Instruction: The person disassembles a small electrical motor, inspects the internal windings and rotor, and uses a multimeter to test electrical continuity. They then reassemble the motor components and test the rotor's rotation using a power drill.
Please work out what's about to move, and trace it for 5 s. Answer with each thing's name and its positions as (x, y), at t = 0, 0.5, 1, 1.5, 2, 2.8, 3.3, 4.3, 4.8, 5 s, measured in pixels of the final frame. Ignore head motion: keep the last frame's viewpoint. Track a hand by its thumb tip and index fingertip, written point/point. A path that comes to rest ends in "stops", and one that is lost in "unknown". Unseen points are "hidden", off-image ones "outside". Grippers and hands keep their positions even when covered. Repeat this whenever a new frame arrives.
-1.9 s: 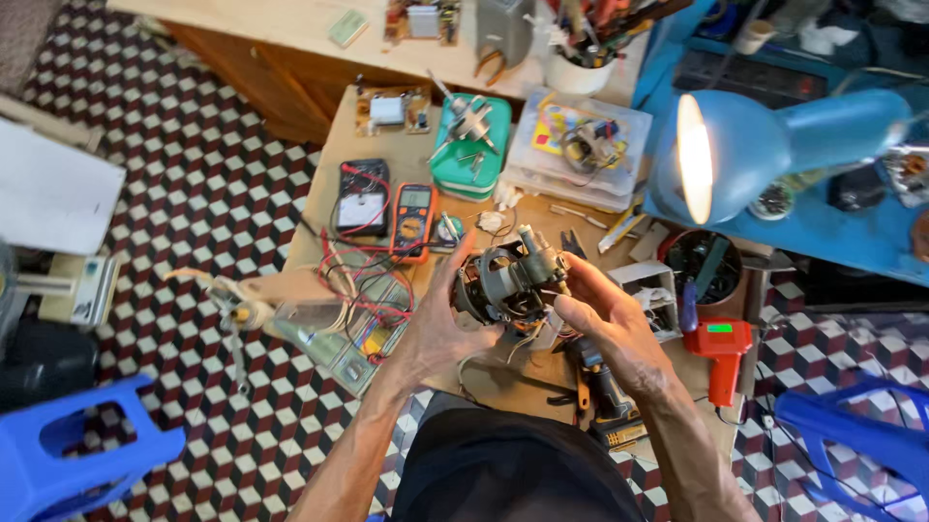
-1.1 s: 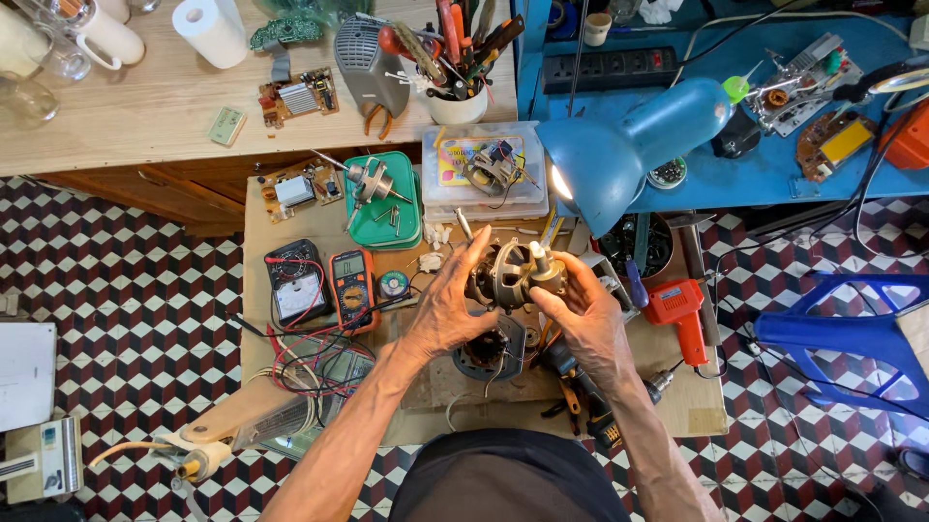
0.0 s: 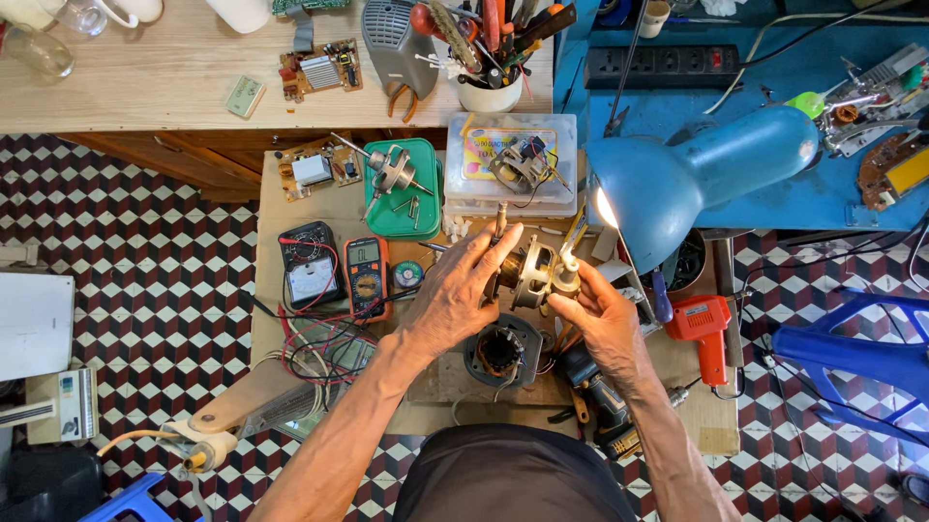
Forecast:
motor rotor with shaft and front bracket: (507, 270) (514, 271) (491, 262) (482, 268) (486, 275) (461, 289) (450, 305) (473, 277) (459, 261) (461, 259)
round motor end housing with gearbox: (544, 276) (551, 281) (530, 286) (521, 289) (526, 297) (489, 294) (478, 311) (501, 286) stops
yellow and black cordless drill: (607, 406) (607, 406) (607, 406) (607, 406) (607, 406) (627, 411) (612, 401) outside (651, 468) (639, 429)
left hand: (494, 304)/(514, 228) (497, 301)/(521, 217) (477, 254)/(487, 231) (469, 232)/(480, 238) (474, 250)/(473, 269) (452, 264)/(465, 266) (440, 283)/(447, 275) (468, 246)/(487, 250) (468, 247)/(478, 243) (472, 247)/(475, 238)
right hand: (554, 301)/(563, 259) (569, 299)/(556, 279) (563, 297)/(540, 294) (531, 333)/(563, 271) (515, 321)/(538, 273) (640, 402)/(629, 405) (616, 394)/(576, 398) outside (619, 441)/(623, 411) (600, 403)/(605, 376)

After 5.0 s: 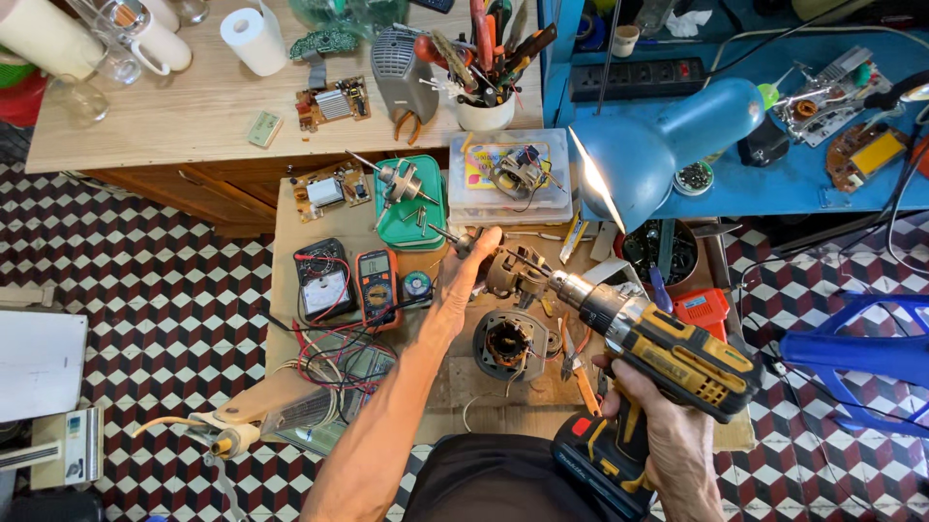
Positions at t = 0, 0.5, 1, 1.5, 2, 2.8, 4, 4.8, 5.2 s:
motor rotor with shaft and front bracket: (480, 255) (477, 254) (481, 254) (472, 237) (473, 246) (473, 252) (475, 255) (460, 289) (465, 304)
round motor end housing with gearbox: (514, 274) (511, 268) (511, 267) (508, 260) (509, 267) (510, 273) (509, 268) (498, 309) (506, 331)
yellow and black cordless drill: (658, 377) (652, 357) (653, 358) (656, 348) (655, 347) (659, 347) (738, 484) (698, 394) (704, 388)
left hand: (491, 240)/(491, 239) (486, 231)/(485, 233) (486, 233)/(488, 234) (486, 237)/(471, 215) (482, 241)/(476, 226) (484, 247)/(471, 231) (479, 243)/(479, 233) (471, 283)/(469, 274) (482, 298)/(465, 277)
right hand: (620, 368)/(622, 346) (616, 354)/(618, 333) (618, 349)/(619, 326) (638, 343)/(626, 330) (639, 340)/(621, 333) (644, 340)/(629, 331) (747, 462)/(725, 445) (667, 395)/(663, 410) (515, 328)/(526, 297)

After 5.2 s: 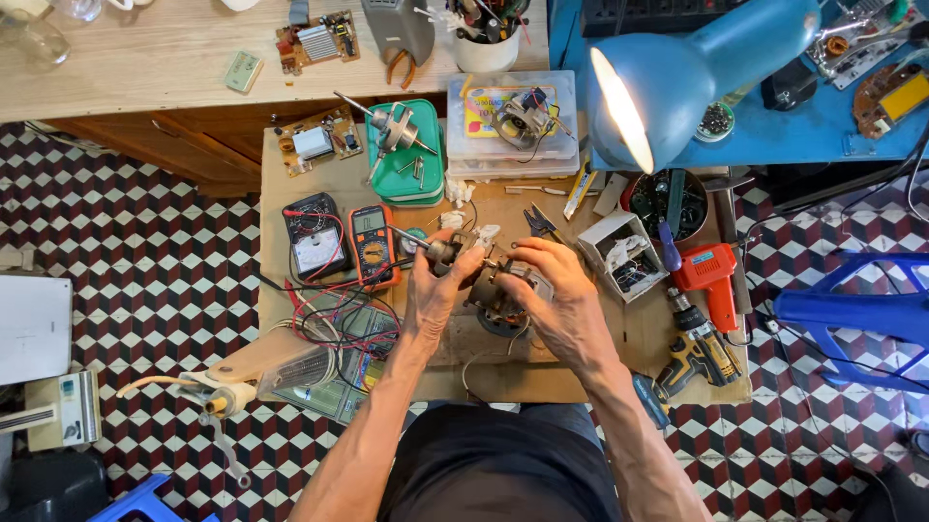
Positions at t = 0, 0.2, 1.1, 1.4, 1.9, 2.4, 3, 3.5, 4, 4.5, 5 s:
motor rotor with shaft and front bracket: (454, 260) (443, 257) (424, 273) (379, 261) (403, 280) (643, 433) outside outside outside (782, 407) (602, 338)
round motor end housing with gearbox: (498, 287) (482, 288) (458, 299) (420, 266) (440, 298) (661, 482) outside outside outside outside (808, 371)
long thin motor screw: (496, 265) (477, 263) (456, 275) (481, 276) (532, 310) hidden hidden hidden hidden hidden hidden
left hand: (473, 253)/(454, 230) (463, 256)/(450, 237) (413, 251)/(428, 259) (353, 239)/(375, 239) (377, 249)/(411, 237) (653, 403)/(667, 411) outside outside outside/(900, 469) (805, 430)/(785, 393) (579, 342)/(608, 323)
right hand: (509, 284)/(521, 251) (482, 272)/(488, 255) (469, 287)/(474, 273) (491, 299)/(494, 287) (553, 327)/(550, 324) outside/(743, 521) outside outside outside outside/(921, 472) (885, 378)/(775, 329)

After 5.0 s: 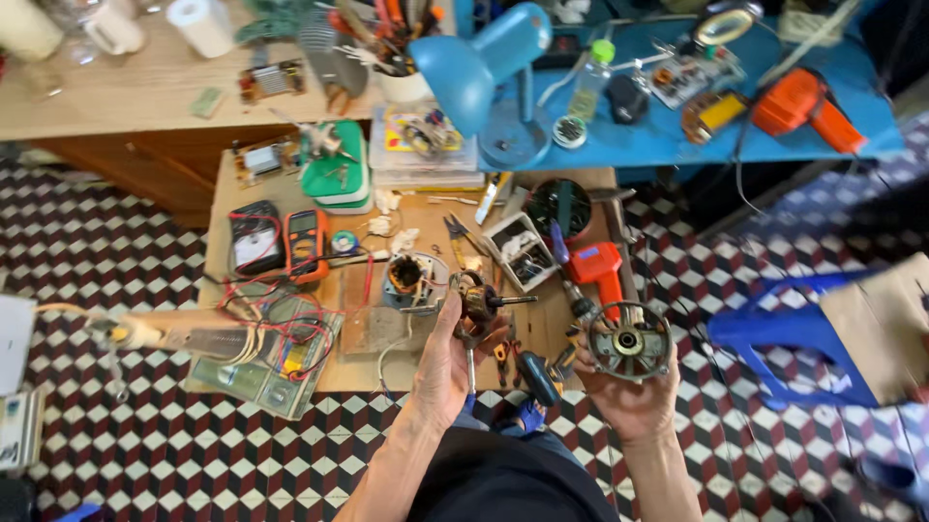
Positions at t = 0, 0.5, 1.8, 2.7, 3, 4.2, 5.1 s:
motor rotor with shaft and front bracket: (470, 304) (314, 254) (328, 240) (333, 232) (336, 225) (374, 213) (400, 215)
round motor end housing with gearbox: (629, 342) (538, 296) (466, 285) (467, 289) (465, 291) (486, 301) (492, 310)
left hand: (448, 300)/(480, 299) (272, 255)/(333, 242) (307, 233)/(331, 233) (347, 232)/(329, 223) (358, 233)/(323, 212) (369, 220)/(367, 214) (401, 226)/(391, 217)
right hand: (670, 339)/(609, 315) (568, 278)/(524, 279) (490, 262)/(469, 263) (491, 266)/(474, 266) (490, 267)/(471, 268) (515, 283)/(501, 283) (522, 298)/(502, 297)

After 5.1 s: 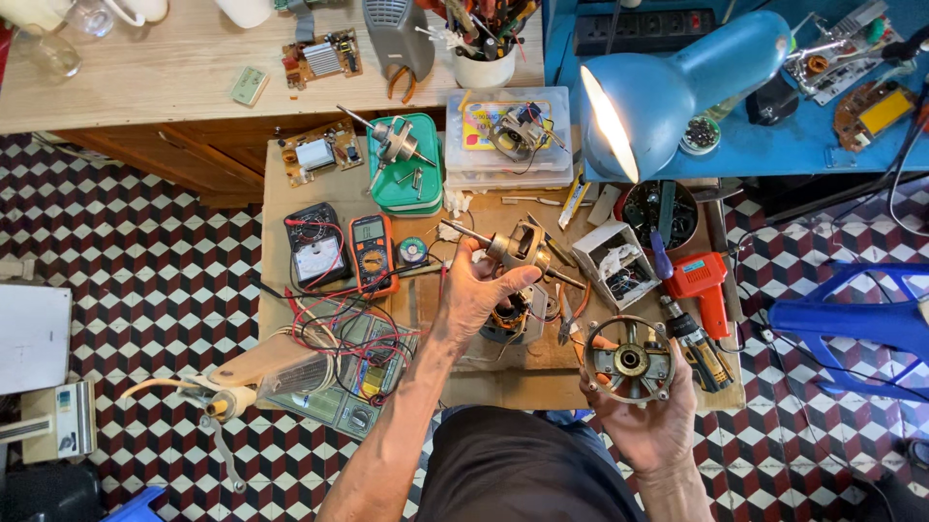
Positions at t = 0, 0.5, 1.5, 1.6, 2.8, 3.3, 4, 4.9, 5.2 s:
motor rotor with shaft and front bracket: (518, 252) (666, 313) outside outside outside outside outside outside outside
round motor end housing with gearbox: (630, 360) (692, 447) outside outside outside outside outside outside outside
left hand: (530, 275)/(499, 247) (642, 331)/(618, 293) outside outside outside outside outside outside outside
right hand: (679, 354)/(637, 338) (748, 462)/(705, 418) outside outside outside outside outside outside outside

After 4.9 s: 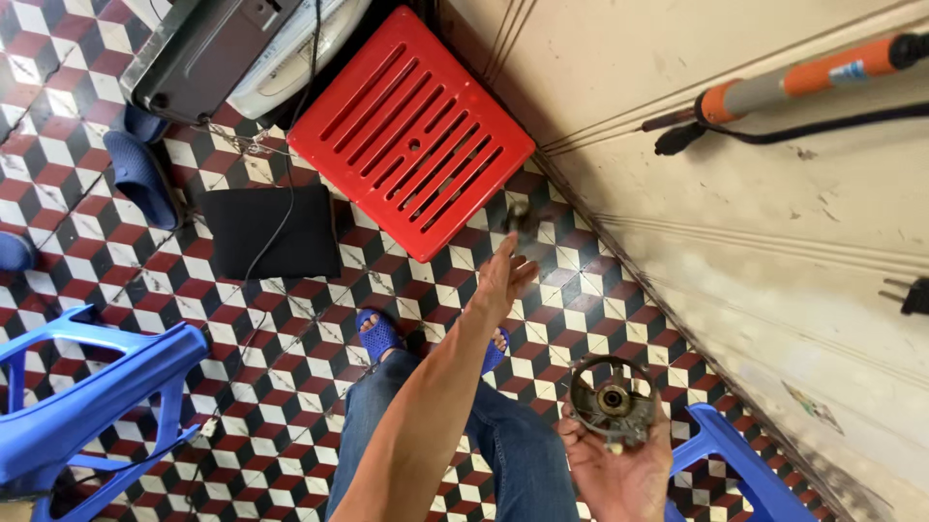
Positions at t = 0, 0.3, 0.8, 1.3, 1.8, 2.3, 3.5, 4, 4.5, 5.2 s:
motor rotor with shaft and front bracket: (517, 215) (498, 252) hidden hidden hidden hidden hidden hidden hidden hidden
round motor end housing with gearbox: (613, 399) (569, 427) outside outside outside outside outside outside outside outside
left hand: (514, 238)/(510, 253) (483, 348)/(483, 337) outside outside outside outside outside outside outside outside
right hand: (655, 395)/(603, 377) (611, 422)/(573, 407) outside outside outside outside outside outside outside outside

